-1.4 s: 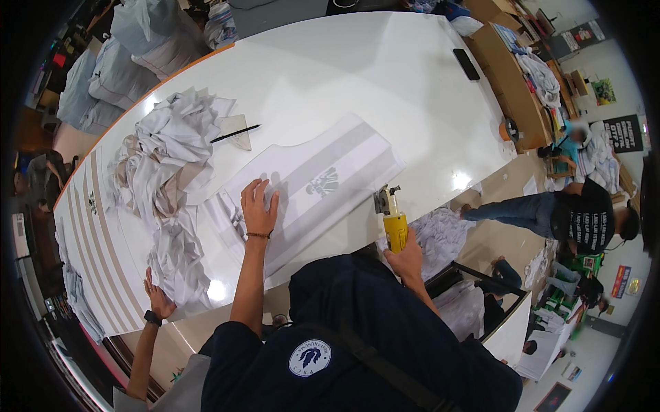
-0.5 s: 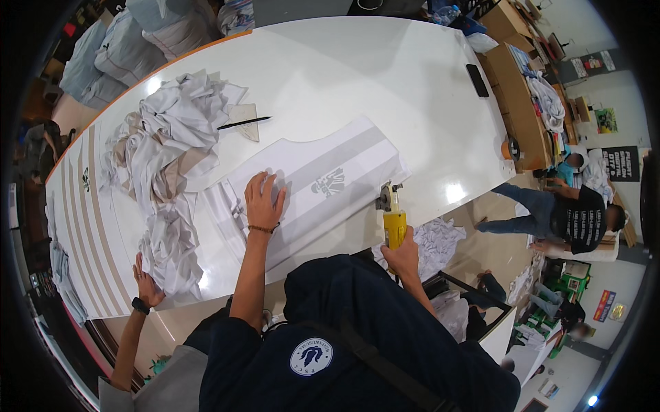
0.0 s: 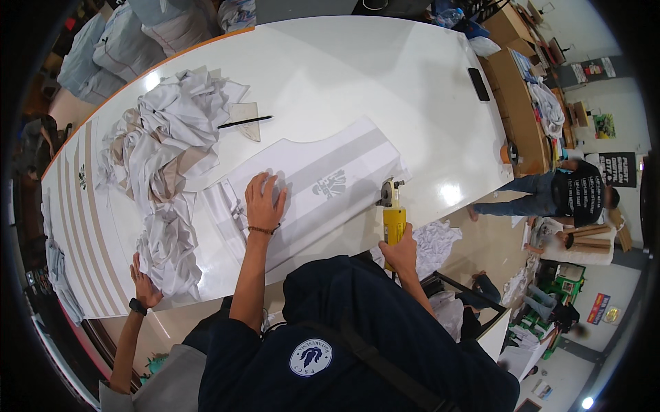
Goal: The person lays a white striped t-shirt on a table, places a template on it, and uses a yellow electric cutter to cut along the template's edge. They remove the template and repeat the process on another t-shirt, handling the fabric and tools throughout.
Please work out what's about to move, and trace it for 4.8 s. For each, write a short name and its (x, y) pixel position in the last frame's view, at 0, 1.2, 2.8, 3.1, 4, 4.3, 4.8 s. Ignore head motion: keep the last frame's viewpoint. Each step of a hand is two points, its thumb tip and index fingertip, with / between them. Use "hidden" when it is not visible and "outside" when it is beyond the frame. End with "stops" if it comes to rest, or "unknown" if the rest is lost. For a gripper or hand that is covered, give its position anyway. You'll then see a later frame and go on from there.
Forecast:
yellow electric fabric cutter: (394, 216) (390, 191) (407, 182) (428, 180) (457, 137) (450, 119) (462, 130)
white t-shirt panel with beige stripes: (311, 195) (311, 195) (311, 195) (311, 195) (311, 195) (311, 195) (284, 195)
left hand: (284, 190)/(275, 178) (284, 194)/(277, 180) (284, 195)/(276, 184) (282, 190)/(275, 179) (396, 213)/(401, 207) (304, 275)/(305, 271) (294, 222)/(279, 207)
right hand: (384, 242)/(401, 229) (381, 216)/(402, 210) (397, 194)/(408, 194) (422, 181)/(420, 182) (447, 141)/(450, 138) (442, 126)/(457, 123) (326, 219)/(320, 181)

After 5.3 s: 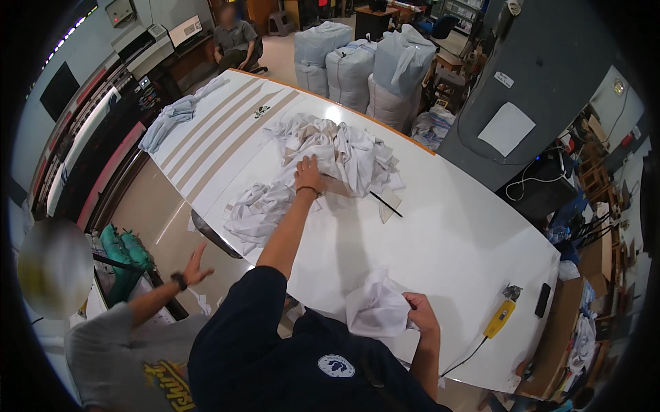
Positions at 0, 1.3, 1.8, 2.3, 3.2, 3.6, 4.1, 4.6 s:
white t-shirt panel with beige stripes: (377, 306) (280, 214) (403, 285) (405, 277) (405, 276) (400, 279) (401, 283) (414, 340)
left hand: (322, 176)/(315, 164) (167, 160)/(164, 150) (149, 184)/(157, 165) (321, 174)/(320, 173) (322, 313)/(326, 305) (330, 310)/(334, 303) (338, 310)/(340, 304) (341, 270)/(351, 257)
right hand: (398, 311)/(394, 304) (405, 169)/(397, 159) (475, 326)/(472, 320) (491, 285)/(492, 284) (430, 346)/(437, 341) (439, 350)/(441, 349) (455, 350)/(454, 350) (484, 381)/(487, 370)

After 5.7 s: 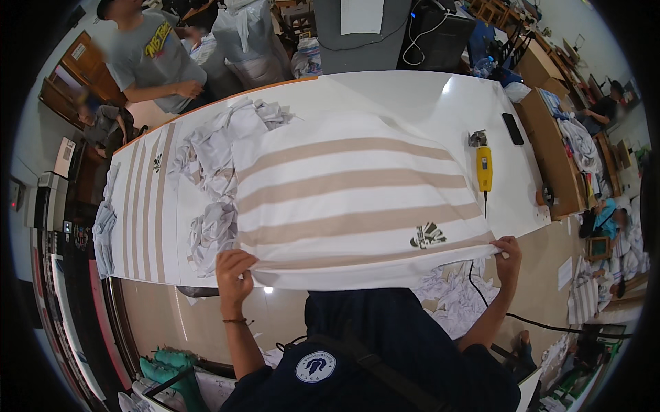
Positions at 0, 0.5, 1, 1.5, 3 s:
white t-shirt panel with beige stripes: (359, 204) (369, 231) (375, 234) (380, 233) (391, 223)
translucent plastic template: (306, 146) (306, 146) (306, 138) (335, 110) hidden
left hand: (244, 270)/(253, 260) (297, 233)/(298, 232) (318, 165)/(322, 147) (343, 137)/(344, 124) (351, 256)/(358, 240)
right hand: (496, 253)/(495, 243) (478, 251)/(476, 244) (429, 242)/(433, 235) (426, 243)/(431, 238) (486, 213)/(490, 207)

